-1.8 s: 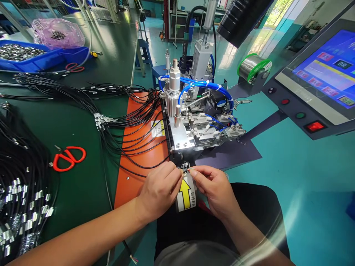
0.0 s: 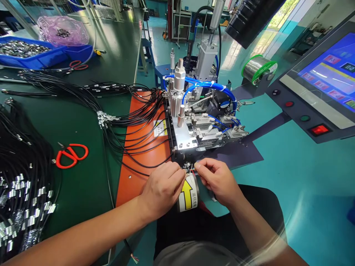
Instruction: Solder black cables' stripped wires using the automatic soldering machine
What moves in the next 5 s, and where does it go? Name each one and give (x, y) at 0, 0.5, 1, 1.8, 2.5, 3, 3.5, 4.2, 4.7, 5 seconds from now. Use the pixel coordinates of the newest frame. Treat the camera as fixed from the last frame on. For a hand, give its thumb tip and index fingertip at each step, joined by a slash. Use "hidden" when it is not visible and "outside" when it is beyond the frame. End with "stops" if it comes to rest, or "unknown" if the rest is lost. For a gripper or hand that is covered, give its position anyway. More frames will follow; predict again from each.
left hand: (184, 177)/(181, 183) (177, 174)/(186, 165) stops
right hand: (196, 163)/(198, 174) (195, 160)/(194, 167) (197, 158)/(193, 166) (196, 158)/(195, 167) (193, 160)/(193, 167) (193, 160)/(192, 166) (193, 160)/(192, 167) (193, 161)/(192, 166) (191, 169)/(192, 176) (194, 164)/(193, 170)

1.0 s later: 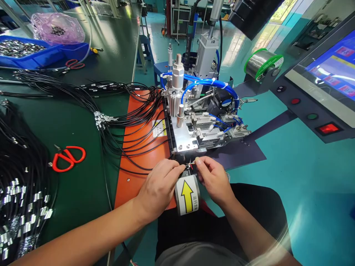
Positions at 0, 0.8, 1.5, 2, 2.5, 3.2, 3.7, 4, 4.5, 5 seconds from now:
right hand: (198, 160)/(194, 168) (196, 160)/(196, 168) (194, 161)/(194, 168) (194, 161)/(193, 168) (194, 161)/(193, 168) (194, 162)/(193, 168) (192, 171)/(193, 178) (194, 166)/(194, 172) (197, 163)/(195, 168) (195, 161)/(191, 164)

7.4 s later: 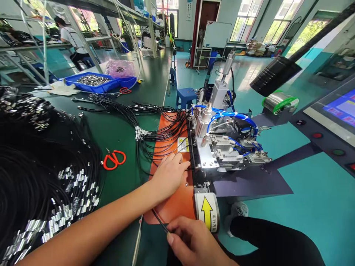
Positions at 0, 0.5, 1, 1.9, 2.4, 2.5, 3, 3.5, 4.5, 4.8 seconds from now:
black cable with stripped wires: (155, 213) (161, 209) (172, 200) (162, 173) (160, 177) stops
left hand: (183, 169)/(187, 168) (188, 167)/(190, 165) (185, 174)/(187, 180) (206, 191)/(208, 190) (205, 190)/(203, 193) (205, 189)/(203, 192) (205, 189)/(201, 192) (205, 191)/(203, 195) stops
right hand: (170, 241)/(166, 235) (178, 229)/(174, 227) (191, 212)/(186, 213) (225, 196)/(225, 184) (224, 197)/(221, 183) (224, 198)/(221, 183) (220, 194)/(216, 190) (216, 191)/(212, 191) (216, 187)/(212, 189) (217, 186)/(213, 187)

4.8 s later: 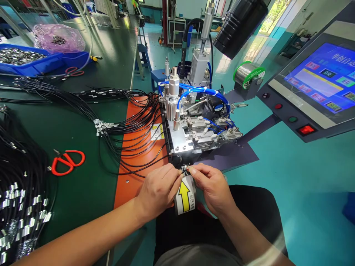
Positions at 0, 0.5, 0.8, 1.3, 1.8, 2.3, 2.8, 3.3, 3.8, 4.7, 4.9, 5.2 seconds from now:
left hand: (181, 178)/(179, 181) (181, 178)/(180, 182) (181, 178)/(178, 184) (180, 178)/(179, 183) (173, 174)/(183, 167) (174, 173)/(181, 171) stops
right hand: (191, 169)/(188, 172) (192, 170)/(188, 170) (198, 163)/(195, 168) (193, 163)/(194, 172) (191, 162)/(191, 168) (190, 162)/(190, 168) (190, 163)/(189, 168) (190, 163)/(189, 168) (188, 170)/(189, 177) (191, 162)/(187, 166) (190, 163)/(187, 166) (190, 163)/(189, 168)

